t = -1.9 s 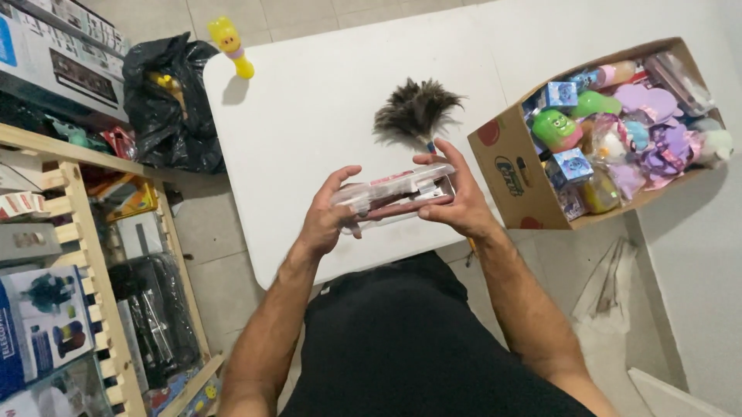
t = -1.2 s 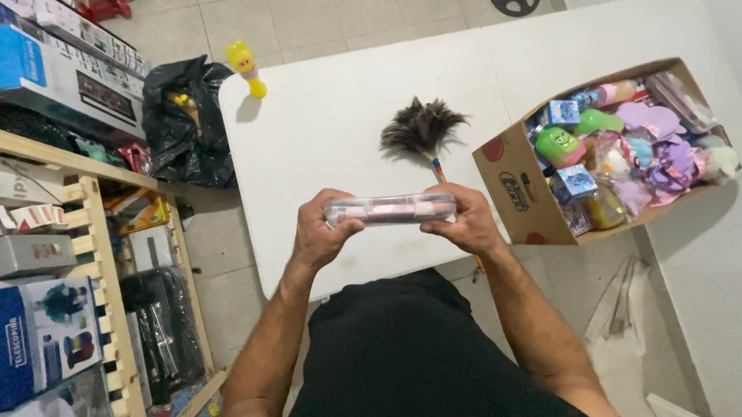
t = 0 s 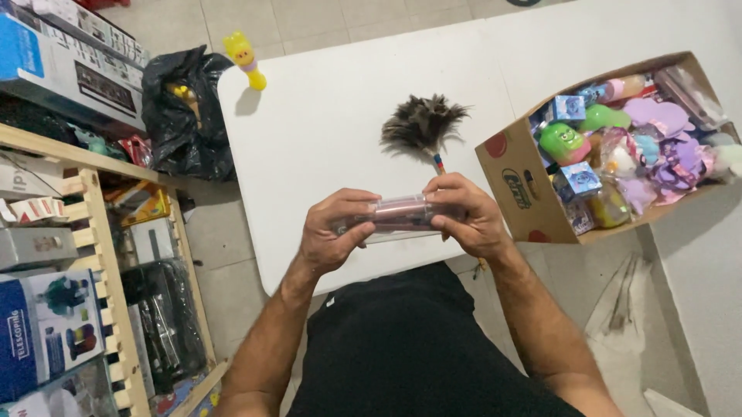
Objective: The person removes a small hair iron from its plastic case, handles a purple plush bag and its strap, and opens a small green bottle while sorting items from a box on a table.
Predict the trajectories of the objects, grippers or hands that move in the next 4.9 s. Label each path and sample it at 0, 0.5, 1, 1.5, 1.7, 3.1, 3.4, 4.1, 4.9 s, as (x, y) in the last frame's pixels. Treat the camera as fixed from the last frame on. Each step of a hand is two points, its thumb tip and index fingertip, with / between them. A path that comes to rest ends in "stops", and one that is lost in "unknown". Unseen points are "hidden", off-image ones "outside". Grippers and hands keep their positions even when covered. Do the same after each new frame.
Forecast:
clear plastic case with hair iron: (394, 217) (399, 206) (399, 205) (409, 205) (416, 211) (259, 126) stops
purple bunny bag with strap: (659, 117) (659, 117) (659, 117) (659, 117) (659, 117) (659, 117) (659, 117) (675, 105) (489, 228)
left hand: (377, 224)/(377, 210) (358, 216)/(355, 170) (372, 218)/(349, 168) (376, 229)/(373, 191) (378, 236)/(381, 197) (263, 166)/(269, 169) (346, 200)/(343, 198) (467, 208)/(462, 205) (488, 232)/(482, 208)
right hand: (431, 218)/(426, 200) (430, 216)/(440, 187) (427, 206)/(448, 163) (440, 215)/(444, 183) (444, 224)/(451, 188) (466, 264)/(466, 244) (576, 202)/(578, 187) (695, 110)/(704, 100) (534, 209)/(548, 198)

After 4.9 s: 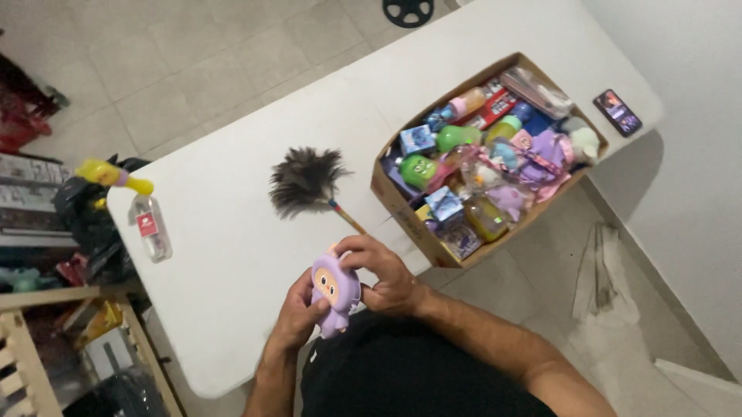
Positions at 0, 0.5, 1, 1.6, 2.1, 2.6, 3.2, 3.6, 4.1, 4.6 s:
purple bunny bag with strap: (334, 292) (276, 370) (220, 393) (87, 376) (218, 358) (267, 374) (279, 293) (276, 295) (285, 306) (298, 320)
left hand: (325, 300)/(336, 267) (261, 384)/(278, 349) (213, 395)/(229, 378) (71, 377)/(93, 350) (210, 351)/(235, 340) (254, 405)/(282, 352) (268, 308)/(271, 283) (264, 310)/(257, 278) (280, 315)/(272, 292) (281, 321)/(281, 312)
right hand: (340, 275)/(340, 266) (348, 294)/(347, 256) (572, 166)/(539, 163) (532, 133)/(522, 134) (496, 140)/(447, 157) (382, 201)/(382, 182) (291, 280)/(287, 270) (305, 279)/(295, 280) (284, 297)/(276, 296) (289, 299)/(284, 301)

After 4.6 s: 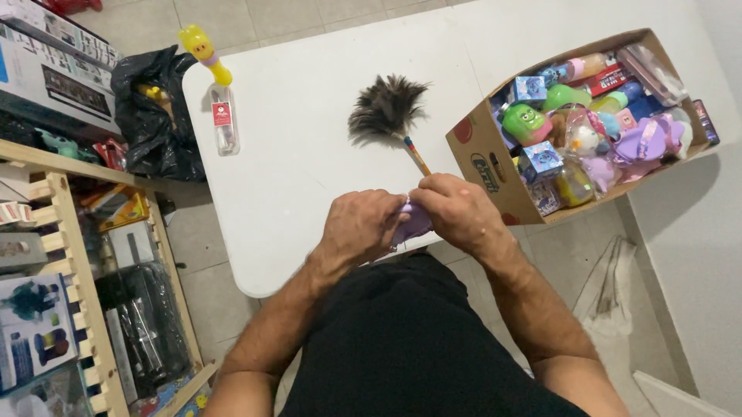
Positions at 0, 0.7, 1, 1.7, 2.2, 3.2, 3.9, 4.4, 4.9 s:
purple bunny bag with strap: (410, 222) (416, 236) (405, 244) (414, 238) (418, 245) (346, 199) (278, 267) (260, 217) (273, 232)
left hand: (409, 213)/(403, 207) (411, 213)/(401, 224) (407, 217)/(397, 215) (410, 219)/(414, 212) (412, 219)/(409, 225) (342, 209)/(344, 193) (267, 276)/(271, 250) (266, 238)/(266, 226) (288, 251)/(266, 233)
right hand: (416, 196)/(409, 197) (421, 210)/(413, 213) (404, 218)/(397, 219) (427, 198)/(421, 196) (423, 209)/(420, 217) (479, 203)/(468, 178) (422, 161)/(421, 152) (310, 138)/(303, 105) (378, 231)/(373, 213)

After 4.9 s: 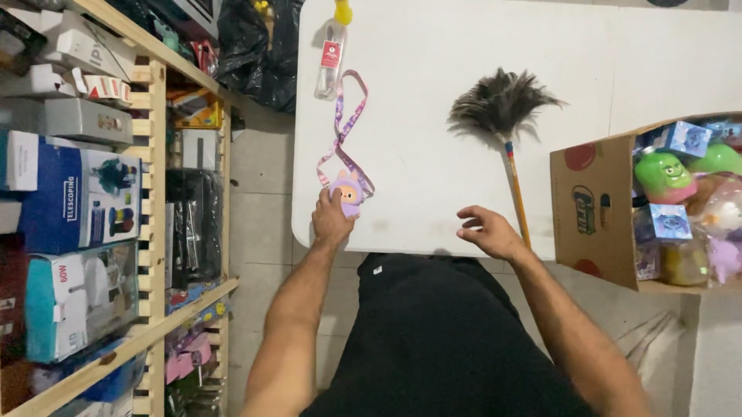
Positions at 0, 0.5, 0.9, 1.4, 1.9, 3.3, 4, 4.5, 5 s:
purple bunny bag with strap: outside outside outside outside outside (414, 165) (251, 147) (216, 93) (294, 120)
left hand: (353, 218)/(338, 192) (396, 205)/(396, 184) (495, 227)/(500, 209) (557, 248)/(551, 236) (633, 231)/(631, 231) (442, 166)/(443, 145) (249, 130)/(222, 134) (217, 93)/(200, 69) (284, 114)/(277, 94)
right hand: (459, 238)/(459, 217) (516, 243)/(518, 228) (669, 236)/(682, 226) outside outside (563, 207)/(575, 200) (644, 229)/(633, 212) (660, 264)/(653, 260) outside

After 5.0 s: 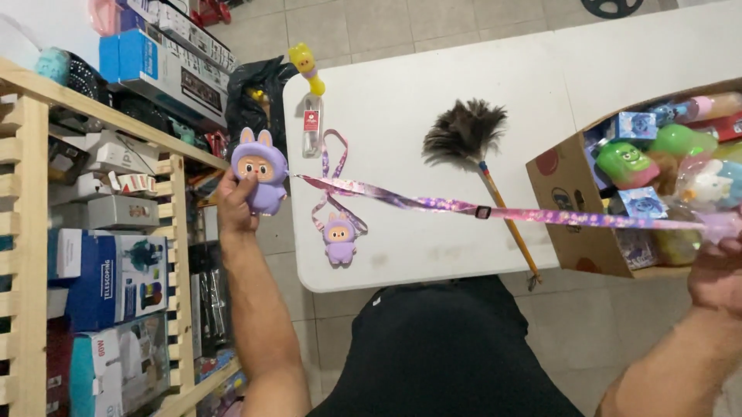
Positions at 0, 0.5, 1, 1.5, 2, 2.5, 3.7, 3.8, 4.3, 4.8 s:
purple bunny bag with strap: (260, 175) (372, 183) (411, 163) (422, 167) (426, 164) (288, 124) (352, 207) (387, 227) (445, 236) (477, 246)
left hand: (252, 173)/(248, 158) (370, 186)/(365, 163) (411, 171)/(408, 144) (425, 173)/(415, 140) (430, 171)/(420, 140) (304, 135)/(238, 74) (348, 203)/(345, 199) (383, 225)/(379, 226) (443, 220)/(451, 188) (482, 228)/(480, 228)
right hand: outside (523, 239)/(533, 222) (444, 240)/(440, 224) (420, 235)/(430, 211) (426, 216)/(425, 222) (477, 213)/(469, 213) (517, 194)/(530, 167) (500, 192)/(508, 167) (464, 211)/(458, 192) (492, 216)/(496, 198)

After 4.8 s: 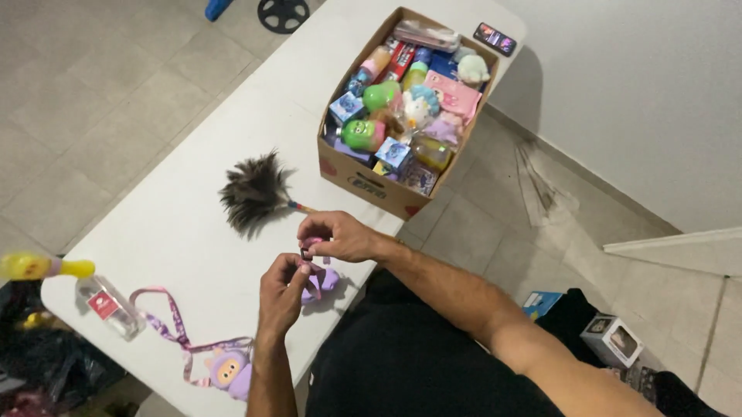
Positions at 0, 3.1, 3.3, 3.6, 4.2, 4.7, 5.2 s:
left hand: (310, 267)/(311, 268) (360, 186)/(355, 197) (354, 199)/(347, 208) (350, 210)/(345, 215) (352, 206)/(348, 212) (350, 212)/(346, 215) (352, 203)/(346, 213)
right hand: (309, 252)/(299, 237) (492, 64)/(500, 40) (492, 66)/(501, 41) (493, 65)/(499, 42) (492, 65)/(499, 41) (493, 64)/(500, 41) (496, 60)/(500, 41)

